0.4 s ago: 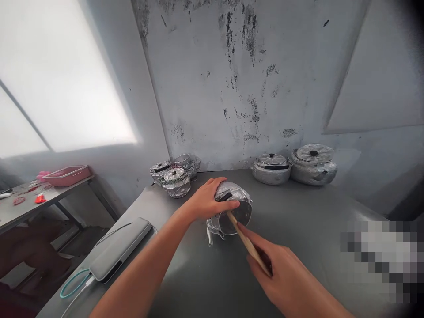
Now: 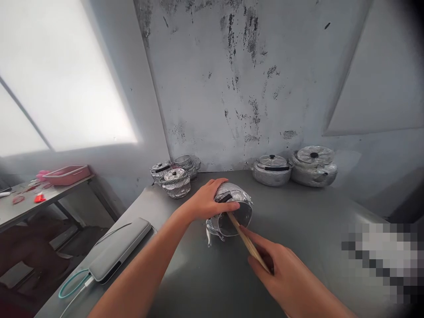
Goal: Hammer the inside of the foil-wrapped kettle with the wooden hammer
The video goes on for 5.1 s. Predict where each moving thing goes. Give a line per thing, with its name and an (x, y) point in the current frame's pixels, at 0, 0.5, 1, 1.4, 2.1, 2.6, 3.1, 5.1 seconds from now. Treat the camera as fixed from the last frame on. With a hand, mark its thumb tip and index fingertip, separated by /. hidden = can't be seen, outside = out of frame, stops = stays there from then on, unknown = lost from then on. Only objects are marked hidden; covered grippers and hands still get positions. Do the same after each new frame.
foil-wrapped kettle: (230, 211) (230, 211) (229, 211) (228, 211) (227, 211) (226, 211) (227, 211) (221, 211)
wooden-handled hammer: (248, 242) (246, 247) (245, 249) (244, 248) (240, 249) (240, 251) (238, 250) hidden
left hand: (240, 205)/(230, 181) (240, 206)/(230, 181) (239, 208)/(231, 181) (237, 209)/(230, 182) (235, 211)/(227, 183) (235, 210)/(227, 183) (235, 212)/(227, 184) (228, 194)/(226, 184)
right hand: (248, 255)/(234, 226) (244, 255)/(231, 227) (244, 259)/(229, 227) (242, 260)/(231, 227) (240, 258)/(229, 227) (240, 262)/(225, 230) (241, 262)/(226, 230) unknown

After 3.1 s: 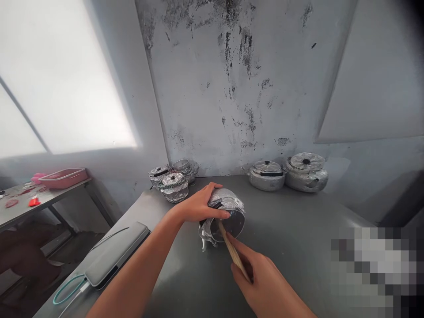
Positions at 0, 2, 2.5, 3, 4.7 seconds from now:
foil-wrapped kettle: (223, 215) (217, 215) (225, 213) (233, 216) (235, 218)
wooden-handled hammer: (233, 253) hidden hidden (253, 244) (254, 245)
left hand: (230, 215)/(223, 188) (223, 198)/(222, 189) (231, 198)/(232, 188) (240, 205)/(241, 192) (242, 205)/(241, 193)

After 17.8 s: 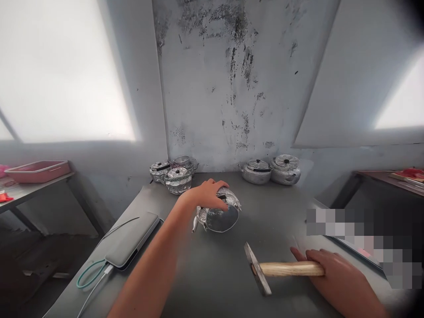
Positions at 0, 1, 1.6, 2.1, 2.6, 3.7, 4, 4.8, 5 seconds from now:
wooden-handled hammer: (285, 269) (252, 227) (244, 227) (238, 231) stops
left hand: (227, 211)/(229, 188) (230, 210)/(229, 184) (232, 213)/(231, 184) (238, 195)/(230, 188) (237, 189)/(232, 189) (244, 205)/(236, 191) (242, 203)/(235, 190) stops
right hand: (293, 258)/(309, 273) (273, 237)/(283, 250) (241, 230)/(252, 246) (243, 239)/(244, 254) (243, 243)/(241, 255) (244, 240)/(231, 219) (243, 240)/(231, 221) (242, 238)/(230, 217) (242, 239)/(229, 218)

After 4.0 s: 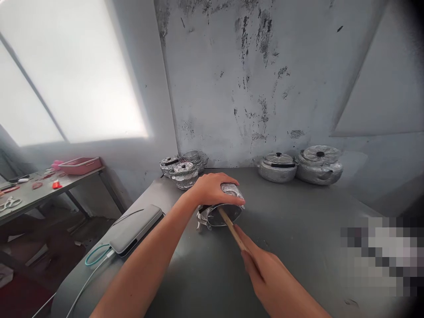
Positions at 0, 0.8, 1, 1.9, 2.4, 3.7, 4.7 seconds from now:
right hand: (242, 247)/(232, 222) (241, 244)/(230, 218) (241, 245)/(230, 219) (244, 257)/(230, 225) stops

